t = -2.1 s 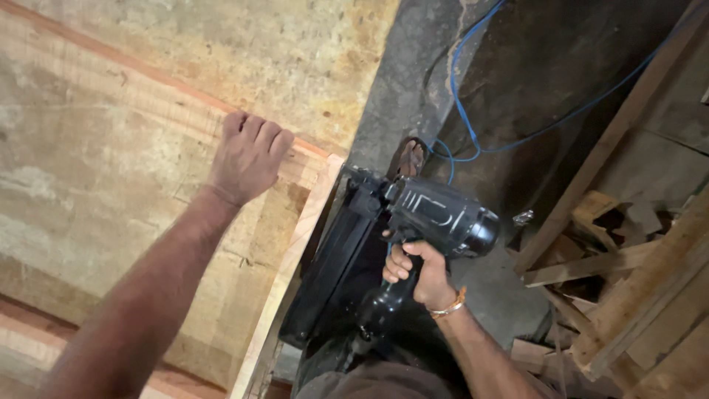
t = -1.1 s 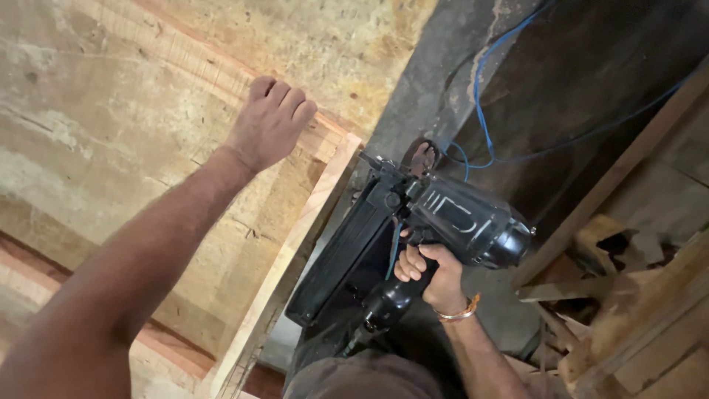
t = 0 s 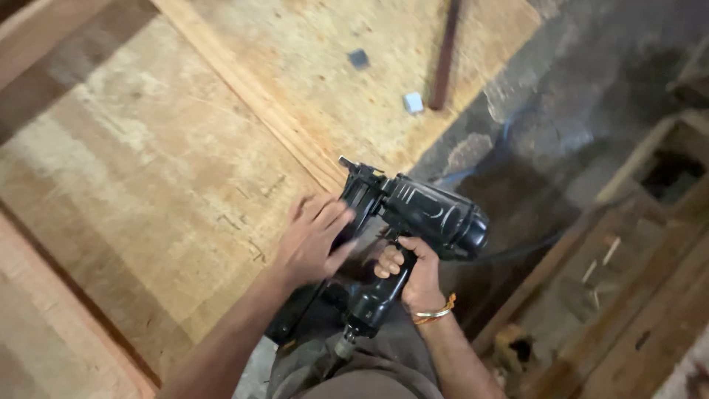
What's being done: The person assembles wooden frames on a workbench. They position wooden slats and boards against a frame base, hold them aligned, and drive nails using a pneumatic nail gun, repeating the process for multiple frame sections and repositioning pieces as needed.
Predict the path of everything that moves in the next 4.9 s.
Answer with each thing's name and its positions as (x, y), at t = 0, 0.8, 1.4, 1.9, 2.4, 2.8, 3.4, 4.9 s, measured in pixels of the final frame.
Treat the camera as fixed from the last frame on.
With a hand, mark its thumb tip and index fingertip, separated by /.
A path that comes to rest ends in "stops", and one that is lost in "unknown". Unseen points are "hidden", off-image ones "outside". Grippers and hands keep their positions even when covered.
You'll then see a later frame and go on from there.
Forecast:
black pneumatic nail gun: (390, 216) (356, 128) (356, 116) (353, 109) (349, 104) (349, 106) (345, 103) (349, 111)
silver strip of nails: (358, 59) (397, 81) (419, 93) (390, 75) (350, 121) (349, 144) (326, 116) (326, 116)
silver strip of nails: (413, 102) (413, 102) (413, 102) (413, 102) (413, 102) (413, 102) (413, 102) (344, 92)
left hand: (351, 245)/(349, 217) (332, 210)/(313, 196) (351, 196)/(329, 189) (356, 186)/(334, 183) (358, 185)/(339, 179) (359, 185)/(342, 180) (362, 186)/(342, 180) (366, 189)/(343, 183)
right hand: (405, 240)/(407, 257) (372, 127)/(371, 140) (417, 113)/(414, 97) (402, 102)/(397, 77) (350, 134)/(348, 121) (356, 154)/(347, 135) (353, 129)/(352, 121) (356, 96)/(345, 84)

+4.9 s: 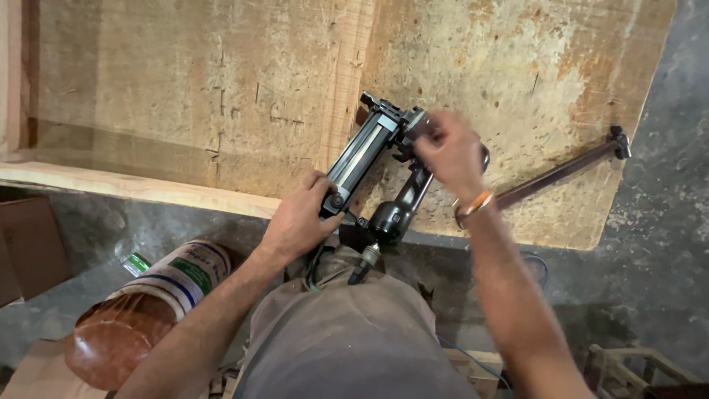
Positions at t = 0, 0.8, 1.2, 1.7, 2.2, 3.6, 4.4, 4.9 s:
black pneumatic nail gun: (401, 150) (402, 146) (405, 147) (465, 176) (387, 370) (292, 258) (282, 261) (284, 262)
silver strip of nails: (420, 127) (365, 153) (379, 135) hidden hidden hidden hidden hidden
long pale wooden slat: (161, 191) (161, 191) (161, 191) (161, 191) (160, 196) (191, 192) (200, 193) (197, 190)
left hand: (340, 216)/(332, 190) (340, 215)/(334, 191) (349, 215)/(334, 193) (396, 143)/(393, 122) (268, 211)/(274, 197) (259, 204)/(264, 186) stops
right hand: (423, 139)/(429, 120) (375, 168)/(381, 150) (418, 170)/(407, 170) (455, 211)/(451, 225) (353, 369)/(371, 346) (281, 273)/(273, 268) (265, 277)/(270, 254) (268, 280)/(271, 260)

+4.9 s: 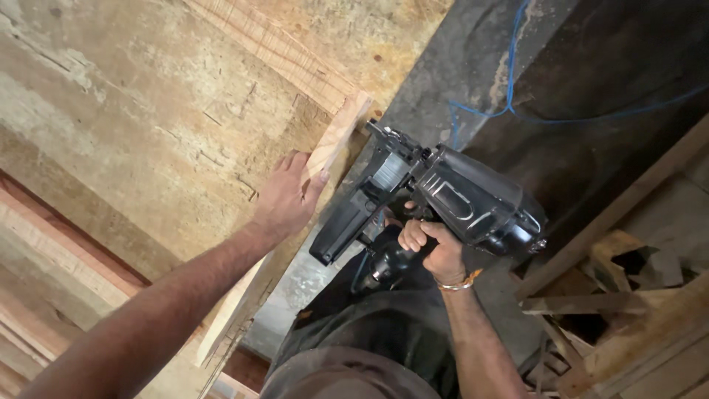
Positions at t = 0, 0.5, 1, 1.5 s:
black pneumatic nail gun: (419, 197) (419, 185) (445, 201) (438, 182)
long pale wooden slat: (279, 229) (278, 229) (292, 77) (292, 69)
reddish wooden slat: (50, 233) (50, 233) (50, 233) (64, 251)
left hand: (323, 175)/(312, 159) (322, 171)/(310, 158) (344, 3)/outside (239, 262)/(221, 199)
right hand: (427, 225)/(409, 209) (425, 214)/(407, 200) (458, 227)/(450, 228) (450, 217)/(424, 205)

